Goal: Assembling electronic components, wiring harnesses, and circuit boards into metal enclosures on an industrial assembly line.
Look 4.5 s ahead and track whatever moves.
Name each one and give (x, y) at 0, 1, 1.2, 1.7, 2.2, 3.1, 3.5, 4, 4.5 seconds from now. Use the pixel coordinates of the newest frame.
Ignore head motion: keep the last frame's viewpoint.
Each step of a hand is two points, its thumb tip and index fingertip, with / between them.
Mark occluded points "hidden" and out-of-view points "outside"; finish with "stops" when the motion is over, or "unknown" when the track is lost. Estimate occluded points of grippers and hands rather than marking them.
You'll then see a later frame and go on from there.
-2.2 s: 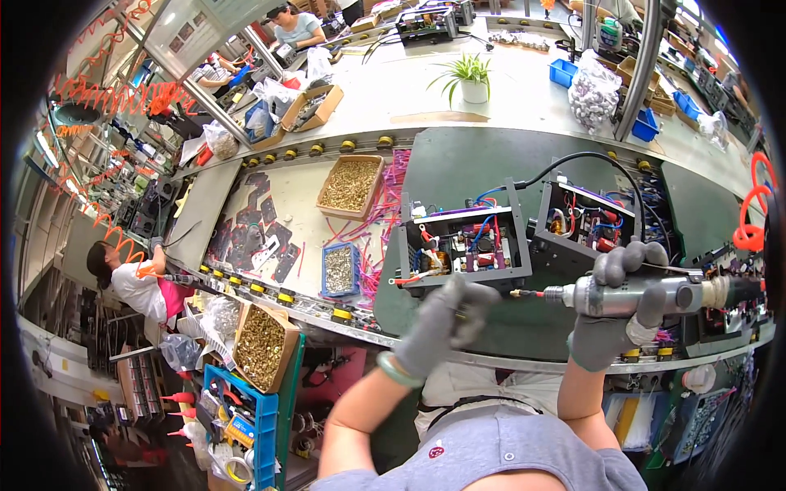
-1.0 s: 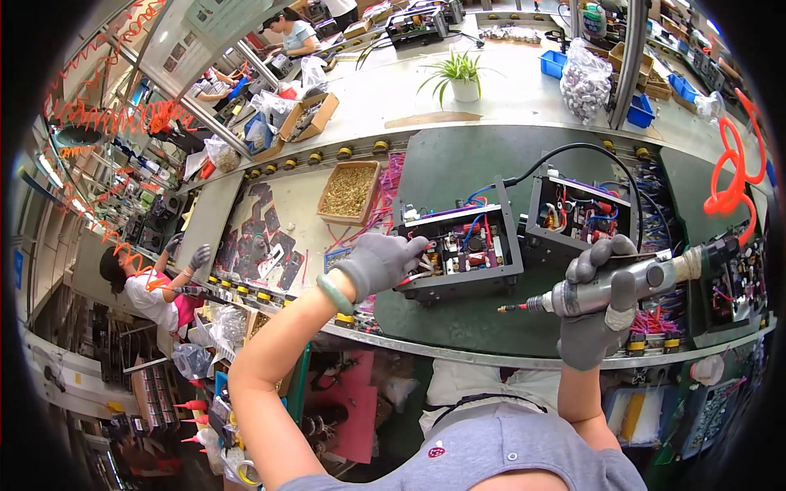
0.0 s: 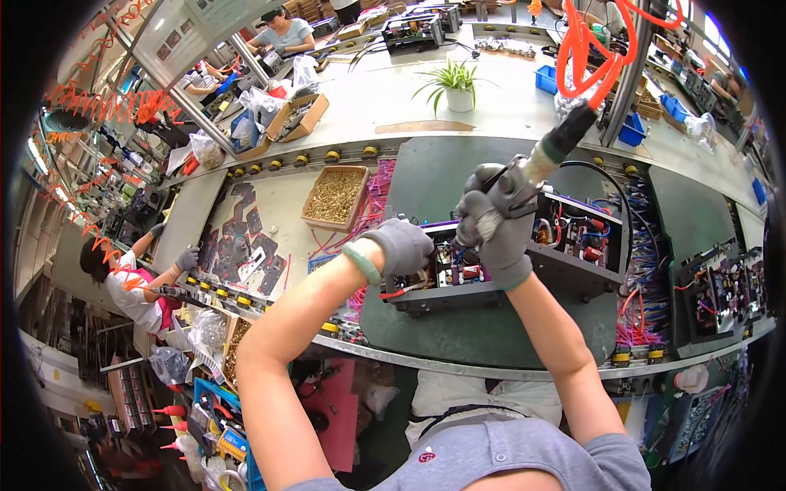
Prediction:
pneumatic screwdriver with orange hose: (522, 184) (415, 189) (418, 187) (595, 324) (607, 347) (616, 311) (603, 298) (597, 288) (525, 242)
left hand: (423, 262)/(414, 257) (328, 254)/(336, 247) (363, 319)/(371, 316) (463, 314)/(481, 320) (472, 310)/(495, 318) (433, 280)/(433, 271) (437, 274)/(432, 274) (409, 290)/(408, 286) (423, 290)/(415, 288)
right hand: (468, 192)/(478, 174) (394, 209)/(402, 188) (393, 215)/(400, 194) (544, 343)/(561, 280) (574, 367)/(576, 315) (607, 312)/(618, 259) (587, 300)/(593, 253) (572, 297)/(582, 248) (472, 260)/(488, 221)

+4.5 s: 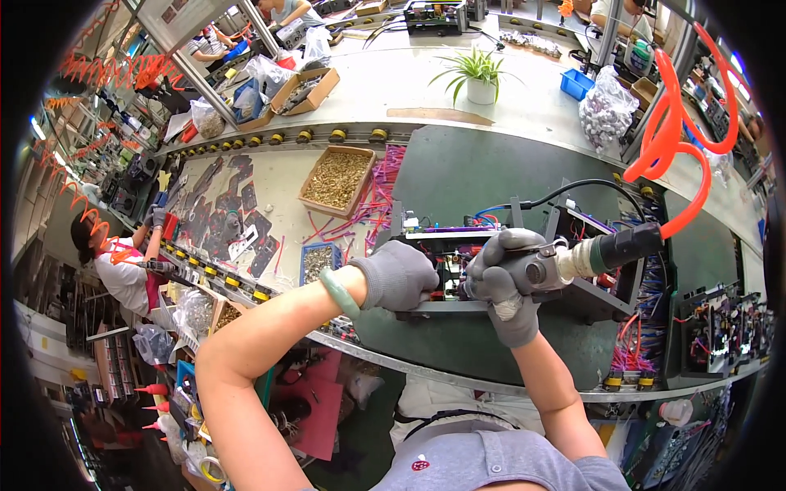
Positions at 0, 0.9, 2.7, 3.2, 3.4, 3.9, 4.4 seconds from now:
pneumatic screwdriver with orange hose: (547, 268) (433, 250) (463, 237) (465, 252) (603, 328) (655, 399) (659, 400)
left hand: (423, 295)/(415, 291) (424, 295)/(432, 272) (337, 222)/(345, 221) (378, 329)/(390, 321) (461, 344)/(478, 344) (536, 356)/(548, 366) (537, 341)/(548, 358)
right hand: (487, 280)/(509, 238) (401, 281)/(409, 241) (413, 256)/(428, 227) (422, 278)/(427, 241) (501, 354)/(534, 295) (624, 391)/(645, 355) (625, 414)/(648, 367)

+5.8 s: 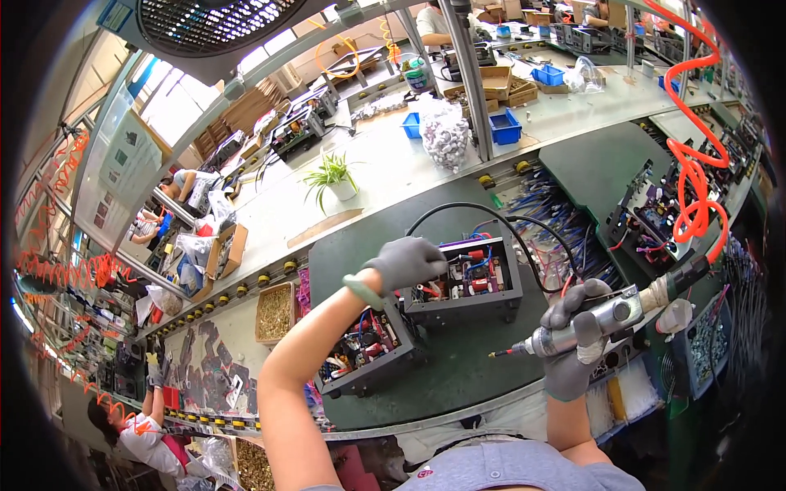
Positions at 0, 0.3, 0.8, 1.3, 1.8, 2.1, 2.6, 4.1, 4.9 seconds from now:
pneumatic screwdriver with orange hose: (608, 317) (602, 307) (550, 230) (514, 209) (465, 205) (427, 212) (557, 324) (572, 283) (518, 266)
left hand: (439, 273)/(439, 266) (429, 297)/(431, 276) (427, 284)/(423, 282) (434, 277)/(431, 273) (439, 277)/(437, 273) (388, 278)/(396, 265) (458, 344)/(477, 351) (429, 299)/(425, 296) (442, 302)/(435, 305)
right hand: (587, 319)/(591, 283) (587, 300)/(589, 269) (505, 232)/(524, 208) (468, 219)/(484, 197) (432, 220)/(447, 197) (409, 231)/(417, 208) (532, 347)/(525, 289) (540, 292)/(553, 245) (473, 280)/(487, 243)

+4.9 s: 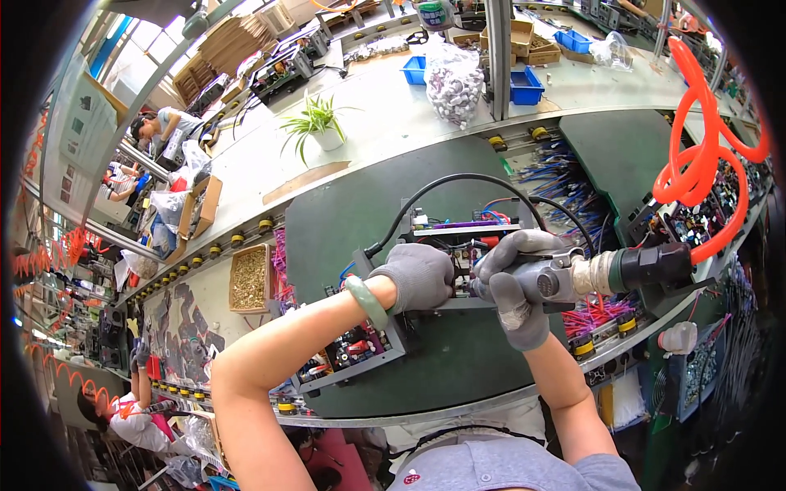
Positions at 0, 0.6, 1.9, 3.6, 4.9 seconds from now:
pneumatic screwdriver with orange hose: (553, 277) (458, 237) (441, 253) (502, 361) (501, 371)
black metal enclosure with circuit boards: (349, 341) (349, 341) (352, 319) (330, 279) (330, 279)
left hand: (442, 289)/(433, 289) (454, 280)/(453, 264) (305, 309)/(303, 285) (282, 358)/(278, 352) (389, 336)/(396, 337)
right hand: (494, 287)/(516, 239) (418, 261)/(434, 224) (427, 224)/(425, 219) (492, 371)/(484, 331) (492, 383)/(489, 349)

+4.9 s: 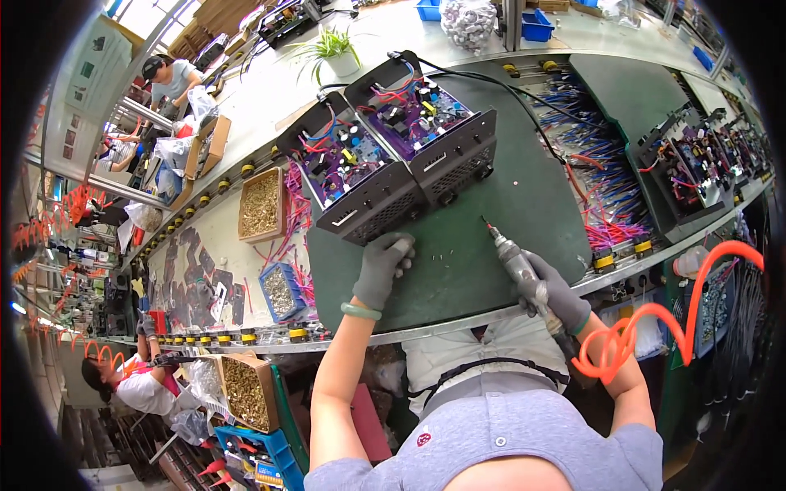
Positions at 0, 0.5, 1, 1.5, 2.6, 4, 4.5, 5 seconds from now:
pneumatic screwdriver with orange hose: (526, 277) (469, 320) (460, 322) (456, 317) (426, 325) (427, 312) (493, 307) (503, 310)
black metal enclosure with circuit boards: (352, 174) (352, 174) (352, 174) (352, 174) (352, 174) (342, 177) (318, 191) (318, 191)
left hand: (410, 243)/(416, 246) (378, 264)/(392, 264) (369, 265)/(382, 262) (375, 263)/(388, 271) (345, 260)/(365, 270) (315, 201)/(333, 191) (320, 255)/(321, 246) (442, 281)/(436, 276)
right hand: (519, 287)/(511, 258) (473, 344)/(452, 298) (468, 352)/(445, 300) (458, 344)/(448, 288) (416, 340)/(406, 315) (417, 310)/(413, 312) (487, 310)/(482, 305) (497, 321)/(487, 308)

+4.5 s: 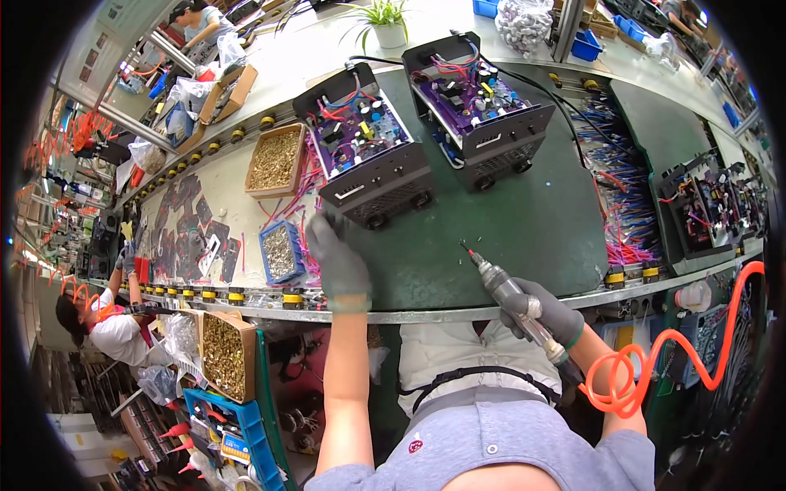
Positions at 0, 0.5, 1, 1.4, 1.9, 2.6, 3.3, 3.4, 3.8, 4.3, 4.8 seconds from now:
pneumatic screwdriver with orange hose: (511, 301) (521, 305) (494, 300) (491, 286) (482, 255) (471, 257) (472, 255) (479, 258) (548, 302) (522, 307) (529, 303)
left hand: (336, 217)/(337, 208) (456, 268)/(450, 262) (407, 223)/(419, 225) (424, 213)/(432, 225) (406, 165)/(397, 166) (421, 148)/(385, 138) (419, 153)/(391, 143) (420, 153)/(394, 135) (454, 249)/(451, 237) (442, 227)/(449, 225) (463, 216)/(470, 229)
right hand: (506, 302)/(498, 298) (517, 314)/(503, 301) (490, 322)/(470, 295) (478, 320)/(484, 266) (470, 260)/(465, 252) (463, 246)/(449, 246) (472, 245)/(454, 245) (481, 253)/(463, 251) (542, 306)/(530, 296) (523, 327)/(507, 304) (523, 332)/(508, 294)

